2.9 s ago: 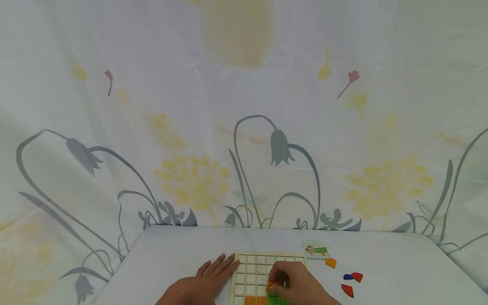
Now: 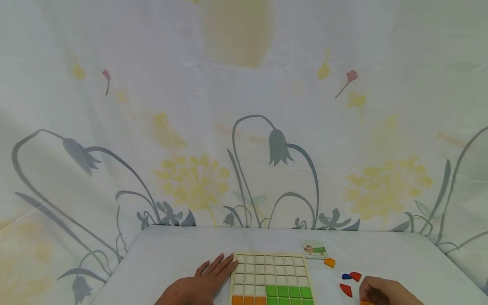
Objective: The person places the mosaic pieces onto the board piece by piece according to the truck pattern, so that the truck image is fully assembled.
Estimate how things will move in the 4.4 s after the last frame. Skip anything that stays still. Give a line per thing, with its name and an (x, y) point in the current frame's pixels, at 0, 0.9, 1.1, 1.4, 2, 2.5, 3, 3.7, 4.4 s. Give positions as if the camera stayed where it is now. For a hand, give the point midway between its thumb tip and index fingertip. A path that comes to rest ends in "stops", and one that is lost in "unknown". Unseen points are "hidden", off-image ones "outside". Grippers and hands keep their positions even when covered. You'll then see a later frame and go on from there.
orange square tile: (365, 302) (262, 280) (259, 284) (260, 289) stops
orange square tile: (329, 263) (329, 263) (329, 263) (329, 263) hidden hidden (307, 252) (263, 271) (260, 279)
right hand: (361, 301) (262, 276) (260, 279) (261, 282) (320, 252) (330, 259) (306, 251) (263, 268) (262, 274)

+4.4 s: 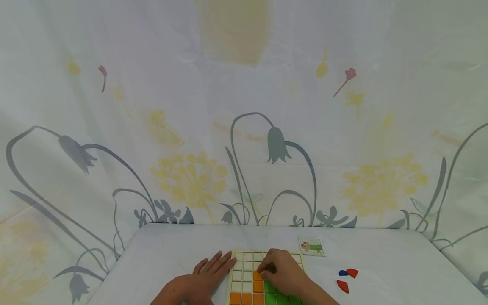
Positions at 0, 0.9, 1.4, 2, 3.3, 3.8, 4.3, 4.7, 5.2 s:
red quarter-circle tile: (343, 286) (343, 286) (342, 284) (321, 284) (236, 288) stops
red quarter-circle tile: (352, 273) (352, 273) (352, 273) (352, 273) (352, 273) (352, 273) (351, 272) (350, 271) (341, 262)
right hand: (260, 272) (342, 269) (339, 284) (320, 276) (238, 282) (261, 269) (336, 259) (349, 267) (339, 261)

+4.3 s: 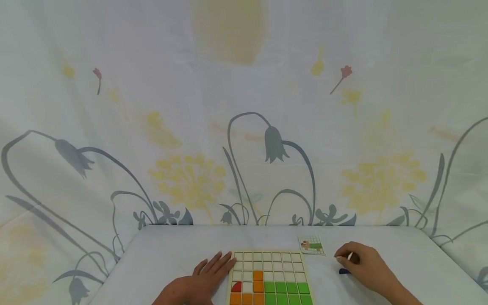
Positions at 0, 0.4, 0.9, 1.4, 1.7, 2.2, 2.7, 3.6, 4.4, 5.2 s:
red quarter-circle tile: (351, 270) (350, 269) (341, 260) (287, 261) (260, 266) (247, 273) stops
blue semicircle tile: (343, 271) (343, 271) (343, 271) (343, 271) (343, 271) (343, 271) (343, 271) (341, 271) (298, 270) (246, 283)
right hand: (336, 257) (349, 265) (339, 259) (286, 258) (260, 262) (247, 268) (255, 267) (341, 267) (300, 267) (249, 279)

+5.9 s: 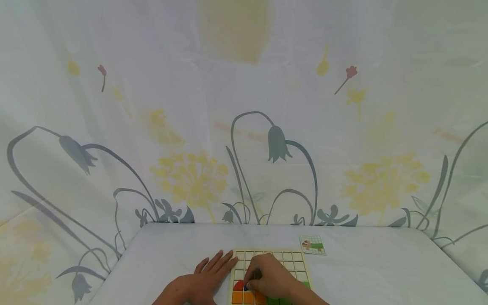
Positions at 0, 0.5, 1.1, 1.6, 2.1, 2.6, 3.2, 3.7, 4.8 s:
right hand: (247, 282) (249, 278) (320, 279) (355, 302) unknown

